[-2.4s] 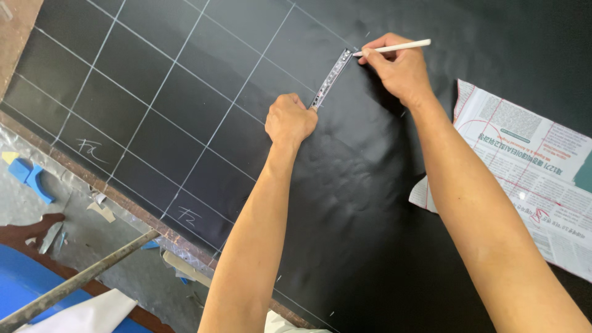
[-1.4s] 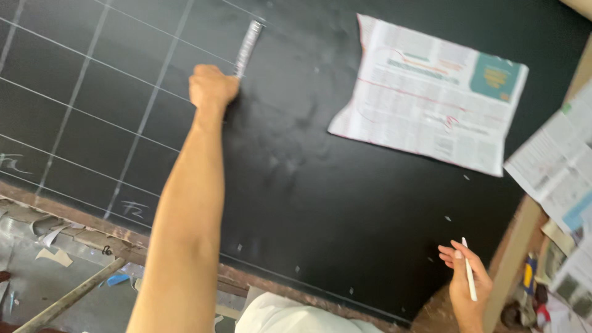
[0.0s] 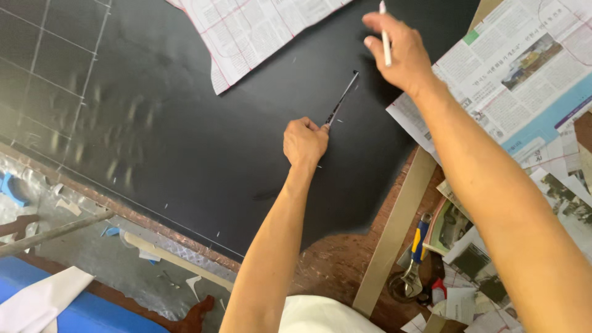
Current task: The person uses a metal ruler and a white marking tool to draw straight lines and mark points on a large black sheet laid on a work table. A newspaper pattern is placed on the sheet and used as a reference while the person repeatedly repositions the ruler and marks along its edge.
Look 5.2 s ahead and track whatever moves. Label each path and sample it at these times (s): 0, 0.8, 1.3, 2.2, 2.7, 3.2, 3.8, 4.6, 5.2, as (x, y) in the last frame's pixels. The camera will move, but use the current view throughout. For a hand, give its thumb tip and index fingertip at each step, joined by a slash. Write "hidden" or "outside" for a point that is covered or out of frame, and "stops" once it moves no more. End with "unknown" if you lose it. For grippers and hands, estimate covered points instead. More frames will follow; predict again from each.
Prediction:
black flexible measuring ruler: (339, 105) (337, 107) (331, 104) (139, 7) (144, 7) (147, 9) (148, 9) outside outside
white marking pencil: (385, 35) (372, 71) (378, 88) (386, 93) (394, 96) stops
left hand: (329, 123)/(318, 134) (328, 127)/(317, 135) (318, 125)/(305, 134) (124, 21)/(110, 17) (133, 19)/(116, 17) (135, 18)/(120, 18) (136, 19)/(121, 19) (152, 2)/outside (161, 5)/(145, 5)
right hand: (360, 35)/(359, 7) (349, 70)/(348, 56) (365, 84)/(364, 65) (379, 85)/(377, 75) (388, 88)/(385, 81) (390, 89)/(387, 82) stops

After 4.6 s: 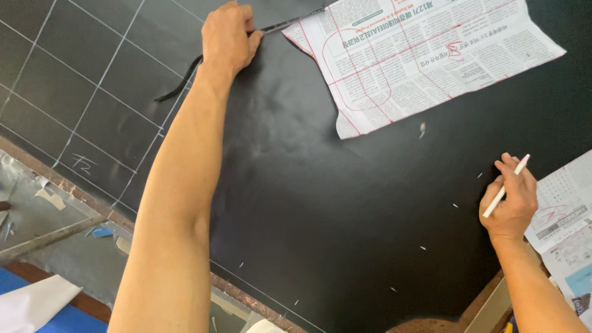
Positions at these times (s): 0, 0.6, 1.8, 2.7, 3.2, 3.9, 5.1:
black flexible measuring ruler: (278, 25) (287, 26) (286, 26) (287, 25) (286, 25) (209, 16) (220, 23)
left hand: (262, 32)/(248, 27) (269, 36)/(254, 33) (268, 36)/(253, 35) (271, 34)/(252, 36) (272, 33)/(252, 35) (200, 34)/(184, 46) (212, 41)/(194, 49)

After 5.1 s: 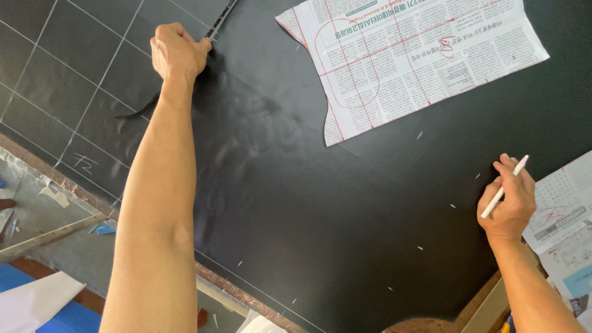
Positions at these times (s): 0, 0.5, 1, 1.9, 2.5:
black flexible measuring ruler: (218, 22) (219, 21) (396, 159) (447, 184) (448, 185)
white marking pencil: (505, 187) (505, 187) (504, 184) (479, 203) (479, 200)
left hand: (211, 41)/(193, 49) (209, 40)/(192, 49) (377, 182)/(360, 191) (427, 196)/(413, 212) (429, 201)/(418, 216)
right hand: (501, 177)/(496, 168) (501, 178)/(496, 168) (498, 177)/(497, 165) (469, 195)/(465, 188) (473, 192)/(471, 184)

